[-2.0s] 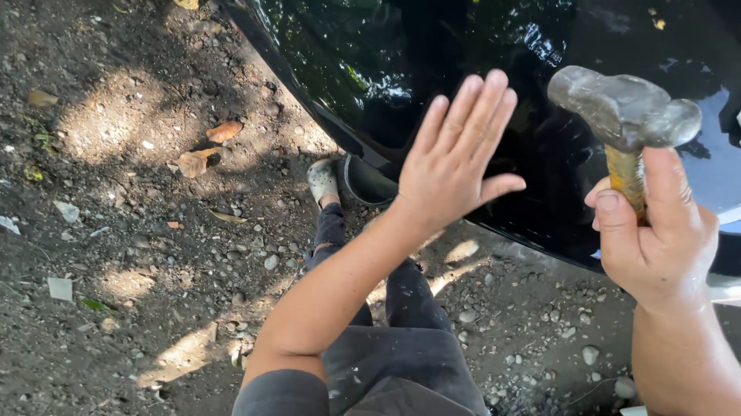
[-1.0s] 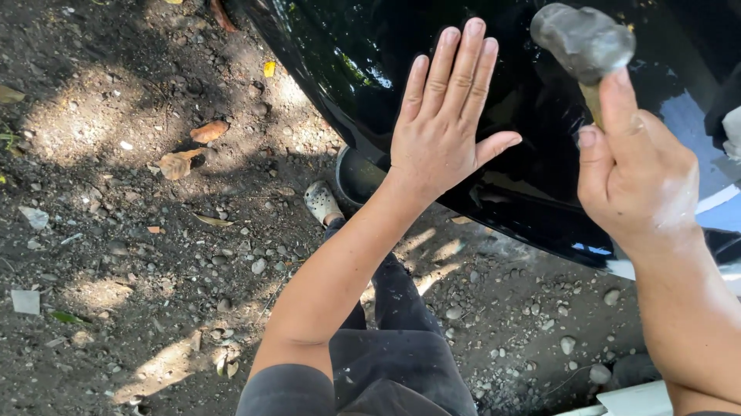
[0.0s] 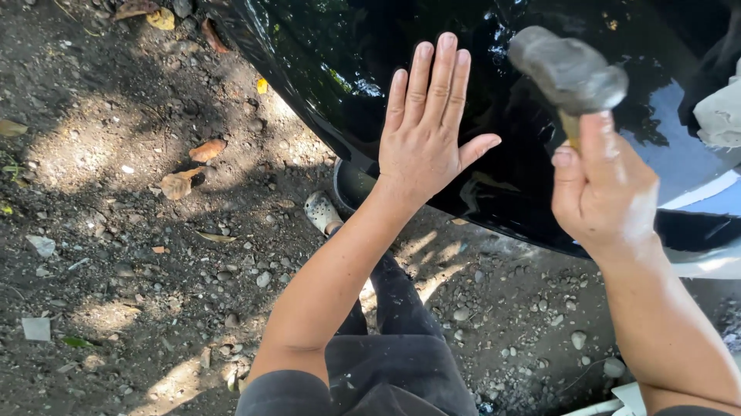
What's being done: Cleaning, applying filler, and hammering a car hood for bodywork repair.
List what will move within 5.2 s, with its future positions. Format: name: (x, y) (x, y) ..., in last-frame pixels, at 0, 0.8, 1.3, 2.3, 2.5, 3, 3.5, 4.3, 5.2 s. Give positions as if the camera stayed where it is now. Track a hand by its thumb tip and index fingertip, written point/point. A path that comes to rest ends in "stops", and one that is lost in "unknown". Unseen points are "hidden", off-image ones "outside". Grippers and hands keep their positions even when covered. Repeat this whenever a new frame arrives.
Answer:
ball-peen hammer with yellow handle: (573, 120) (572, 110) (582, 110) (712, 130) (704, 113) (663, 68) (595, 64) (606, 64) (578, 61)
left hand: (503, 134)/(461, 53) (501, 134)/(459, 54) (507, 121)/(451, 44) (571, 63)/(483, 6) (588, 118)/(511, 58) (577, 79)/(494, 12) (584, 133)/(527, 72) (584, 132)/(527, 72) (585, 135)/(533, 75)
right hand: (565, 144)/(589, 101) (560, 141)/(581, 96) (581, 145)/(602, 90) (697, 162)/outside (690, 148)/(733, 80) (655, 106)/(694, 28) (615, 98)/(614, 48) (616, 94)/(622, 45) (604, 89)/(600, 45)

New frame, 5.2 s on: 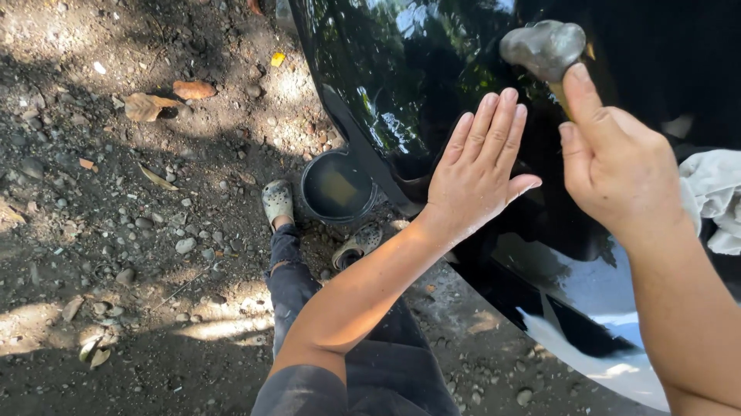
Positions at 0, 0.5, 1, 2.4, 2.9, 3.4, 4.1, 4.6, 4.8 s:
ball-peen hammer with yellow handle: (558, 88) (565, 87) (552, 65) (589, 97) (595, 89) (598, 89) (596, 111) (567, 111) (615, 144)
left hand: (542, 181)/(517, 107) (545, 183)/(520, 109) (543, 181)/(519, 109) (541, 182)/(514, 111) (540, 179)/(513, 110) (542, 180)/(514, 110) (537, 177)/(512, 117) (530, 175)/(515, 121) (525, 164)/(503, 96)
right hand: (571, 128)/(580, 71) (567, 125)/(579, 76) (553, 108)/(563, 48) (590, 137)/(613, 81) (588, 129)/(615, 69) (589, 126)/(615, 68) (589, 145)/(612, 88) (577, 144)/(599, 88) (594, 173)/(639, 114)

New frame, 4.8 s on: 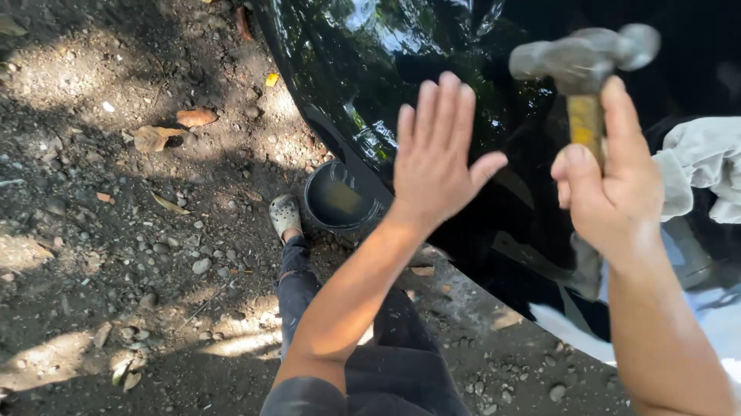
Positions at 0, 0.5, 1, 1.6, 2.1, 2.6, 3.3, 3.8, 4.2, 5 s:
ball-peen hammer with yellow handle: (585, 120) (575, 213) (552, 229) (546, 230) (544, 230) (547, 230) (552, 230) (546, 222) (503, 137) (483, 116)
left hand: (503, 152)/(470, 87) (518, 122)/(464, 46) (513, 123)/(482, 43) (477, 177)/(444, 109) (476, 131)/(430, 57) (489, 124)/(463, 34) (482, 154)/(497, 59) (401, 175)/(414, 95) (408, 169)/(422, 87) (405, 174)/(418, 95)
right hand: (569, 152)/(604, 87) (561, 232)/(598, 185) (544, 245)/(574, 199) (540, 247)/(567, 202) (535, 248)/(565, 204) (534, 246)/(567, 201) (535, 243)/(577, 201) (531, 238)/(577, 199) (502, 172)/(515, 127) (492, 153)/(501, 106)

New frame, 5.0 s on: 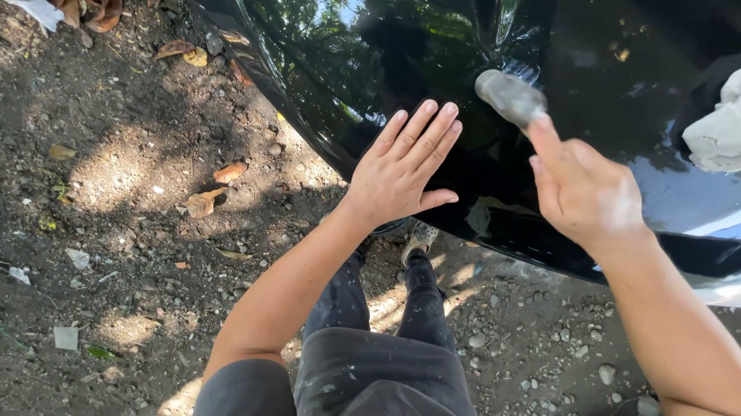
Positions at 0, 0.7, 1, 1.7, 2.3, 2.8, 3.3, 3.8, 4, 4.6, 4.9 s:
ball-peen hammer with yellow handle: (527, 125) (621, 164) (617, 136) (601, 128) (523, 313) (522, 299) (444, 258) (372, 248) (282, 217) (38, 42) outside
white cloth rag: (714, 129) (714, 129) (714, 129) (714, 129) (714, 129) (615, 199) (358, 262) (323, 252) (256, 237) (38, 119) outside
left hand: (462, 197)/(456, 122) (545, 133)/(540, 16) (509, 180)/(498, 92) (502, 174)/(490, 92) (685, 196)/outside (595, 242)/(582, 218) (378, 282)/(369, 283) (337, 258)/(335, 259) (266, 241)/(267, 243) (61, 139)/(49, 135) outside
right hand: (545, 157)/(545, 114) (599, 183)/(637, 138) (598, 157)/(633, 107) (584, 160)/(610, 105) (517, 326)/(515, 299) (512, 307)/(504, 278) (452, 264)/(447, 241) (396, 255)/(394, 229) (322, 232)/(322, 206) (142, 101)/(155, 69) outside

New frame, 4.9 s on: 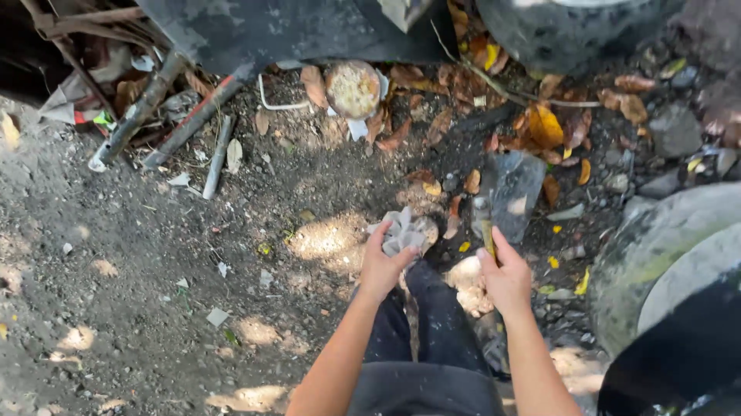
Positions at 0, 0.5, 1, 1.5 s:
ball-peen hammer with yellow handle: (487, 232) outside outside outside
white cloth rag: (401, 232) (424, 75) (446, 12) (439, 32)
left hand: (412, 247)/(391, 221) (417, 30)/(404, 30) outside outside
right hand: (481, 250)/(496, 226) outside outside outside

